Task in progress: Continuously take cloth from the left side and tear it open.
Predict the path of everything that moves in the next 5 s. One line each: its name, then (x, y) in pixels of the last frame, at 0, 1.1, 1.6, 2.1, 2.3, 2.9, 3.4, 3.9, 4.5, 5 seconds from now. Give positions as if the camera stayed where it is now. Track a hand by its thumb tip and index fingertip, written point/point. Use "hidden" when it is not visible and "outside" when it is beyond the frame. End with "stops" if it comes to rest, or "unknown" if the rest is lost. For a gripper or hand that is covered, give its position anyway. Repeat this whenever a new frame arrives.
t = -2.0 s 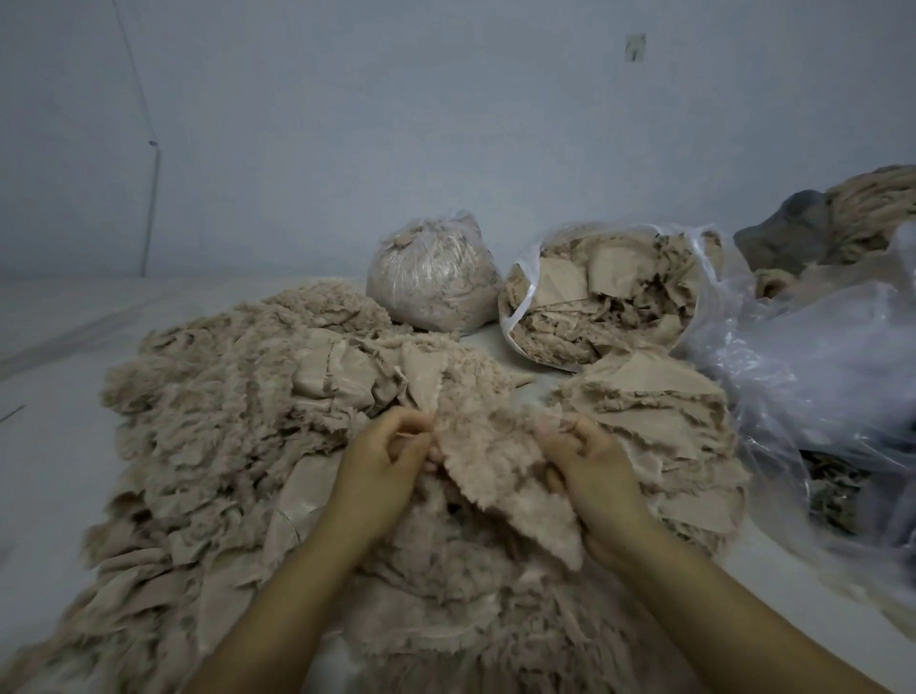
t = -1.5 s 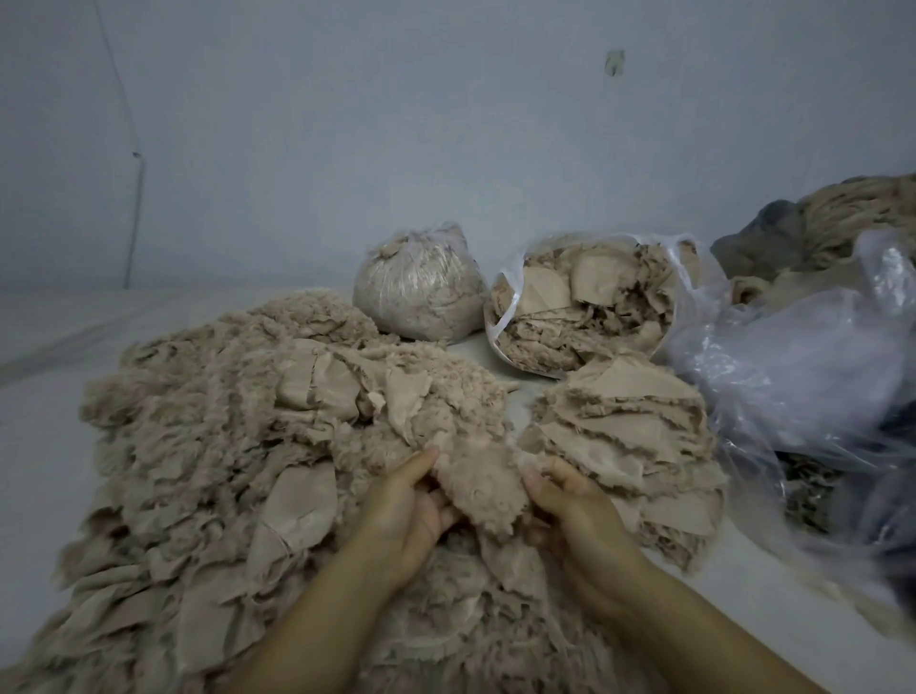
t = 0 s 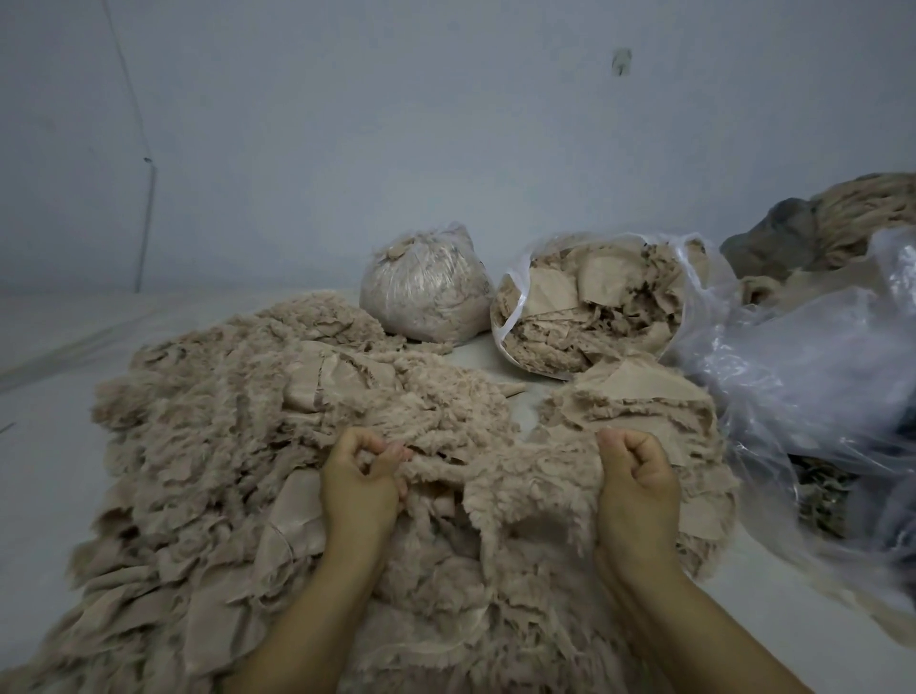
left hand: (388, 442)/(380, 455) (484, 505)/(459, 544) (544, 537)/(505, 446) (447, 448)/(483, 457) (454, 452)/(484, 465) (401, 449)/(408, 445) (394, 441)/(400, 452) (481, 480)/(478, 478) (407, 446)/(430, 456) (458, 458)/(464, 491)
right hand: (608, 424)/(598, 444) (636, 425)/(621, 434) (532, 453)/(526, 456) (479, 510)/(489, 515) (493, 501)/(526, 521) (447, 539)/(449, 579) (453, 552)/(433, 551) (480, 486)/(481, 478) (563, 457)/(547, 482) (481, 505)/(506, 520)

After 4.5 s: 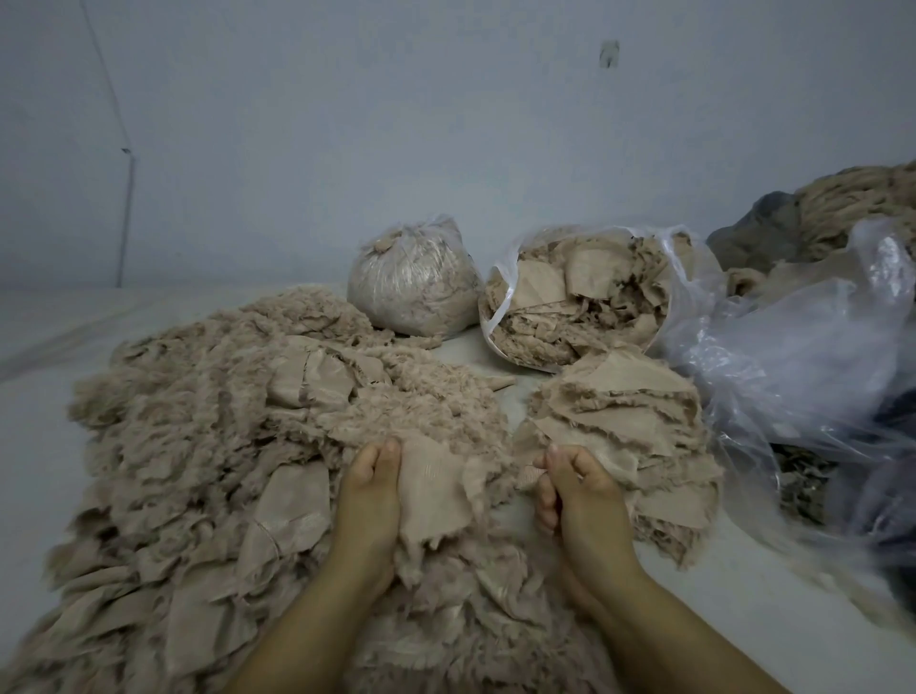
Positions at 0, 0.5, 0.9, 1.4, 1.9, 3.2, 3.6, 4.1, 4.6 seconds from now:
large beige furry cloth sheet: (422, 422) (424, 419) (430, 414) (412, 449) (407, 436) (423, 446) (426, 450) (419, 456) (414, 437)
left hand: (394, 439)/(418, 448) (445, 449)/(451, 481) (412, 431)/(428, 459) (357, 503)/(357, 508) (364, 463)/(359, 481) (475, 625)/(496, 566) (429, 607)/(415, 620) (306, 519)/(344, 472) (387, 517)/(391, 484)
right hand: (550, 447)/(534, 472) (468, 495)/(492, 509) (524, 418)/(521, 416) (462, 524)/(461, 510) (388, 637)/(389, 578) (489, 596)/(510, 595) (551, 522)/(563, 539) (522, 580)/(521, 559) (531, 431)/(507, 417)

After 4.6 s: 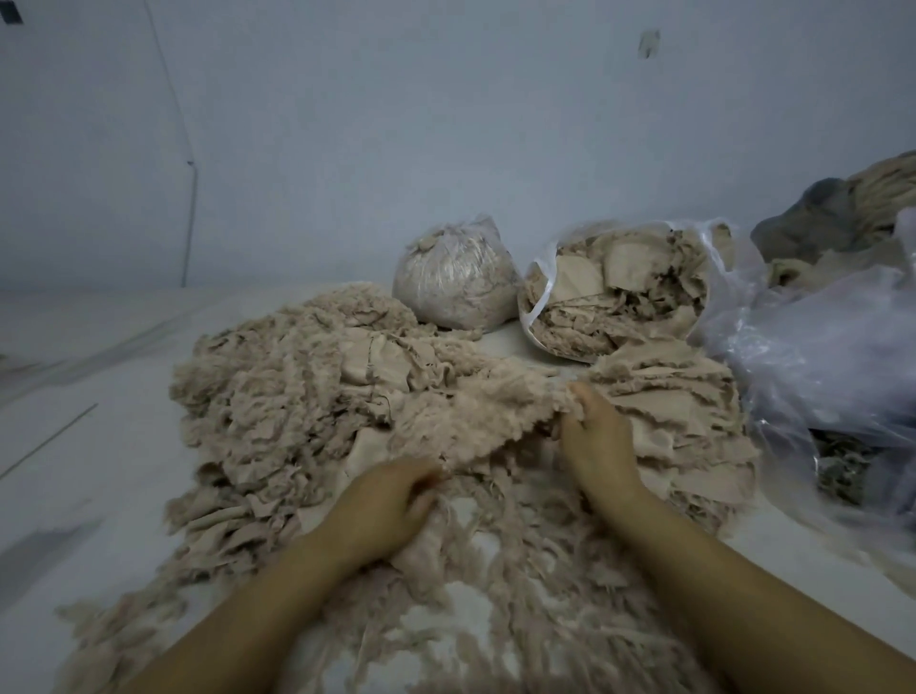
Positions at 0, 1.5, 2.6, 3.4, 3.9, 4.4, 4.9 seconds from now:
large beige furry cloth sheet: (465, 415) (471, 403) (485, 416) (444, 431) (449, 439) (455, 438) (462, 453)
left hand: (442, 484)/(445, 456) (555, 431)/(585, 414) (509, 401)/(518, 403) (479, 497)/(483, 454) (545, 488)/(550, 461) (542, 506)/(562, 504) (552, 551)/(554, 495)
right hand: (572, 411)/(549, 397) (557, 460)/(570, 407) (547, 413)/(555, 420) (586, 561)/(579, 517) (556, 662)/(555, 597) (652, 534)/(683, 551) (536, 687)/(531, 682)

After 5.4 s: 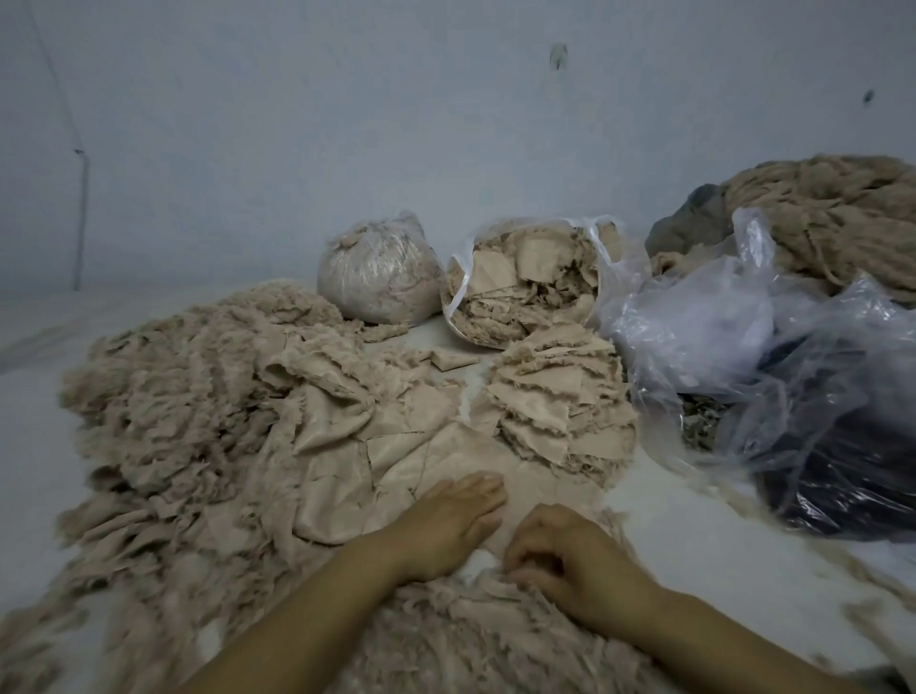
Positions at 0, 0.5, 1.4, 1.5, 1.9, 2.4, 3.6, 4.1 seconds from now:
large beige furry cloth sheet: (372, 451) (372, 453) (371, 449) (369, 447) (369, 450) (370, 450) (367, 433) (361, 424)
small beige cloth piece: hidden hidden hidden hidden hidden (496, 520) (513, 436) (549, 337)
left hand: (502, 511)/(513, 485) (530, 516)/(532, 483) (515, 503)/(504, 462) (515, 509)/(507, 465) (512, 527)/(511, 482) (488, 454)/(492, 431) (499, 435)/(511, 435) (475, 396)/(485, 394)
right hand: (501, 565)/(495, 559) (505, 570)/(524, 584) (557, 564)/(599, 566) (537, 531)/(566, 527) (557, 540)/(572, 542) (502, 501)/(533, 493) (523, 409)/(513, 416) (563, 303)/(587, 304)

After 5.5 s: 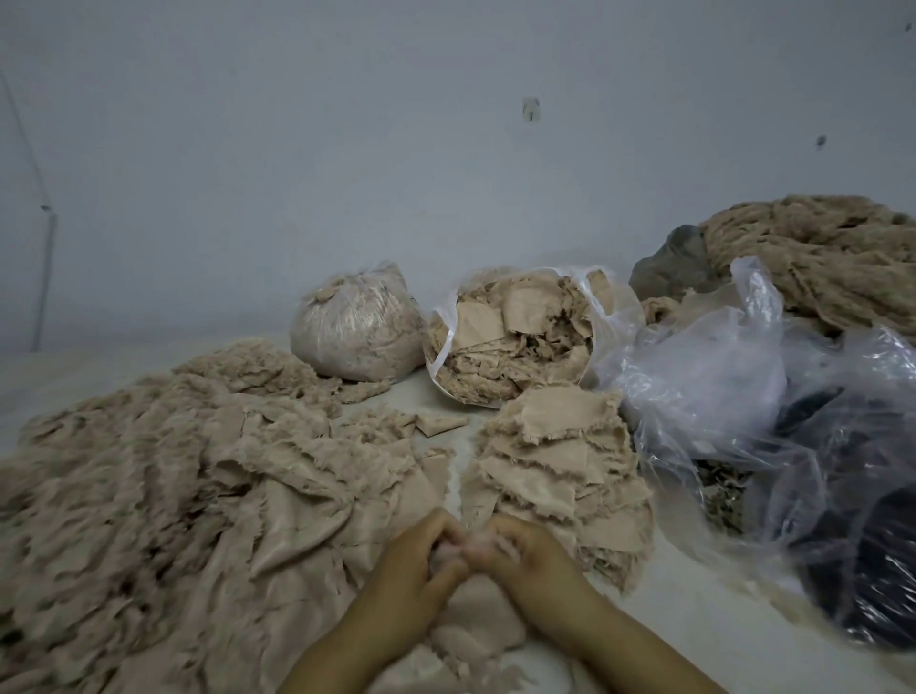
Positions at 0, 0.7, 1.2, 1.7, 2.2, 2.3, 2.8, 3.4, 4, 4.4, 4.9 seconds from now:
large beige furry cloth sheet: (336, 529) (339, 529) (344, 524) (341, 521) (345, 525) (345, 527) (348, 530) (354, 528) (349, 527) (352, 524) (364, 523)
rounded beige cloth piece: (482, 608) (505, 528) (539, 403) (548, 426) (548, 426) (548, 426) (548, 426) (548, 426) (548, 426) (548, 426) hidden
beige cloth piece: hidden hidden hidden hidden hidden hidden (452, 613) (463, 587) (492, 568) (507, 541) (541, 407)
left hand: (477, 557)/(463, 561) (481, 561)/(475, 524) (433, 544)/(442, 563) (446, 545)/(444, 536) (429, 538)/(417, 568) (434, 531)/(425, 560) (453, 547)/(450, 556) (419, 509)/(424, 523) (489, 584)/(478, 595) (458, 558)/(459, 550) (451, 559)/(462, 582)
right hand: (457, 547)/(480, 557) (518, 486)/(507, 493) (565, 361)/(562, 374) (457, 525)/(475, 549) (480, 538)/(515, 588) (469, 544)/(493, 597) (443, 558)/(448, 574) (472, 535)/(484, 557) (501, 500)/(511, 539) (539, 478)/(532, 510) (560, 347)/(554, 372)

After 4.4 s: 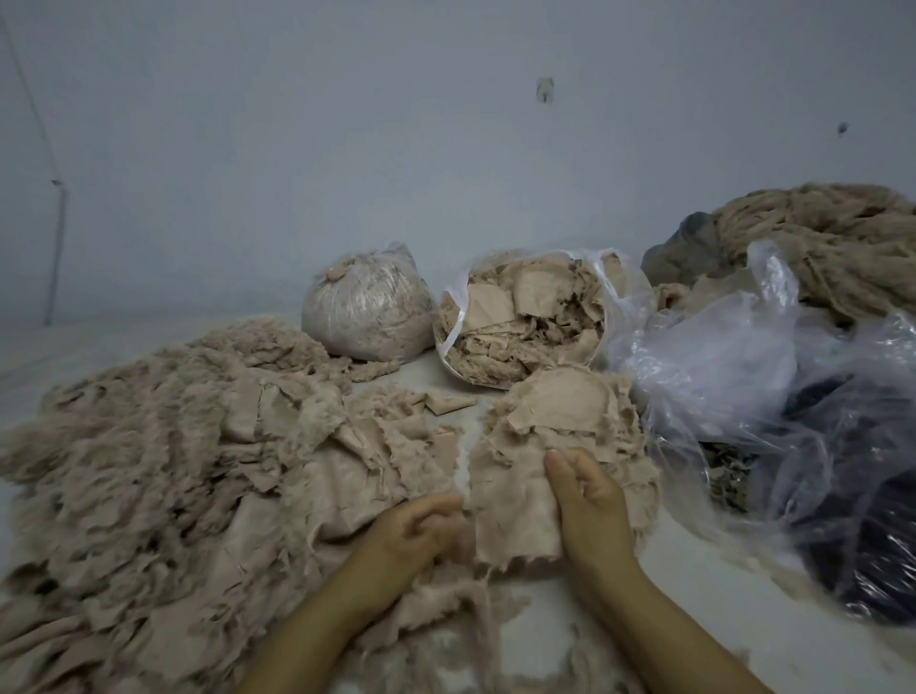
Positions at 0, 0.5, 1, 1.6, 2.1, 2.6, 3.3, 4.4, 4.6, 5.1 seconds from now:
beige cloth piece: (517, 508) (552, 383) (581, 384) stops
beige cloth piece: hidden hidden hidden hidden hidden (488, 556) (484, 567) (505, 553) (503, 543) (528, 484)
left hand: (470, 521)/(471, 514) (464, 522)/(474, 543) (430, 523)/(434, 493) (461, 558)/(484, 498) (487, 577)/(457, 491) (478, 501)/(492, 513) (472, 505)/(455, 544) (421, 465)/(426, 511) (491, 542)/(485, 569) (473, 556)/(462, 579)
right hand: (549, 450)/(542, 480) (573, 324)/(567, 348) (430, 687)/(441, 665) (466, 516)/(476, 531) (477, 502)/(488, 500) (476, 498)/(478, 481) (513, 477)/(516, 495) (499, 477)/(503, 503) (504, 470)/(495, 491) (555, 418)/(557, 416)

